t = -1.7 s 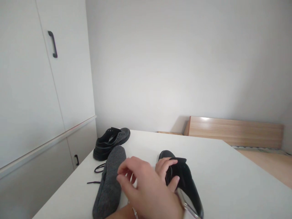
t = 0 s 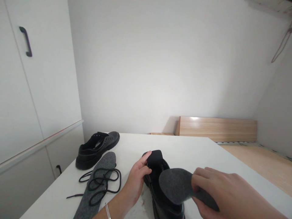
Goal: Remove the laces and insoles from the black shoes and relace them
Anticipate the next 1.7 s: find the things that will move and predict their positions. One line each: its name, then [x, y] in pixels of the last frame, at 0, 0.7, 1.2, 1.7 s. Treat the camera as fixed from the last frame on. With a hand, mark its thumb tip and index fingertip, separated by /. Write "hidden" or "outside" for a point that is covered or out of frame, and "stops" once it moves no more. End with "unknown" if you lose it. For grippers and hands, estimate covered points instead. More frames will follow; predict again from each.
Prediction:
black leather shoe: [163, 190] [162, 190] [157, 190] [160, 193]
grey felt insole: [187, 187] [186, 200] [176, 204] [168, 208]
right hand: [201, 195]/[196, 198] [170, 178]/[173, 179] unknown

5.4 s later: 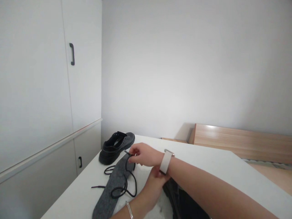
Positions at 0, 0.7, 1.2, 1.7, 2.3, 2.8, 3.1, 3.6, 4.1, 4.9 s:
black leather shoe: [182, 200] [182, 186] [182, 186] [182, 186] [182, 186] [182, 186] [182, 186] [182, 186] [182, 186] [179, 187]
black shoelace: [126, 181] [168, 147] [165, 155] [171, 164] [179, 163] [178, 163] stops
left hand: [168, 162]/[168, 157] [146, 141]/[151, 146] [113, 140]/[119, 137] [123, 135]/[129, 138] [169, 167]/[170, 173] [169, 176]/[171, 176] [170, 176]/[171, 177] [169, 174]/[170, 176] [168, 176]/[170, 174] [165, 174]/[173, 173]
right hand: [129, 163]/[132, 160] [199, 149]/[196, 148] [229, 151]/[231, 154] unknown

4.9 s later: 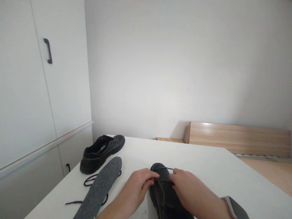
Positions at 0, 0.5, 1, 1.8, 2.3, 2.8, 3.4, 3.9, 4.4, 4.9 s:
black leather shoe: [167, 195] [165, 195] [169, 196] [172, 205] [175, 198] [174, 198] [173, 198] stops
black shoelace: [165, 168] [159, 171] [171, 171] [197, 170] [211, 163] hidden hidden [213, 144] [210, 168] [175, 180]
left hand: [152, 181]/[161, 179] [153, 182]/[161, 181] [151, 187]/[154, 183] [157, 192]/[168, 184] [170, 203]/[167, 176] [177, 209]/[163, 178] [167, 197]/[162, 174] [181, 177]/[188, 177] [163, 121]/[165, 128] [120, 148]/[119, 149]
right hand: [180, 185]/[171, 188] [166, 177]/[159, 181] [172, 160]/[172, 166] [255, 146]/[254, 138] unknown

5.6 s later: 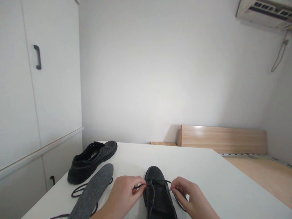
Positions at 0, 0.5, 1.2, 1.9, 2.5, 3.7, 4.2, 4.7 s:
black leather shoe: [158, 195] [158, 195] [158, 195] [158, 195] [159, 195] [166, 213] stops
black shoelace: [162, 181] [161, 181] [162, 181] [162, 181] [160, 181] [175, 180] [175, 172] [168, 176]
left hand: [144, 185]/[148, 188] [144, 185]/[147, 192] [149, 183]/[146, 194] [150, 183]/[144, 196] [151, 187]/[153, 190] [157, 136]/[157, 136] [183, 141]/[180, 145] [172, 152]/[171, 149]
right hand: [172, 189]/[172, 193] [171, 188]/[171, 193] [171, 187]/[170, 195] [172, 188]/[169, 193] [168, 201]/[162, 186] [194, 144]/[191, 145] [182, 137]/[180, 139] [176, 154]/[174, 154]

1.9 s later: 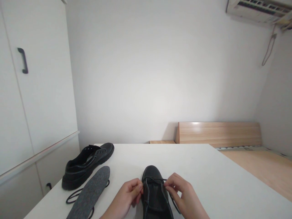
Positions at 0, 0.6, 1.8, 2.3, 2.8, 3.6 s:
black leather shoe: [155, 194] [154, 195] [156, 213] stops
black shoelace: [158, 180] [156, 180] [165, 179] [163, 171] [158, 175] [157, 184]
left hand: [146, 183]/[141, 196] [146, 186]/[149, 190] [146, 135]/[147, 136] [171, 139]/[169, 143] [162, 150]/[161, 147] [117, 180]/[120, 188]
right hand: [168, 186]/[166, 191] [164, 200]/[158, 185] [184, 141]/[181, 142] [170, 135]/[167, 137] [165, 153]/[165, 153] [196, 164]/[193, 167]

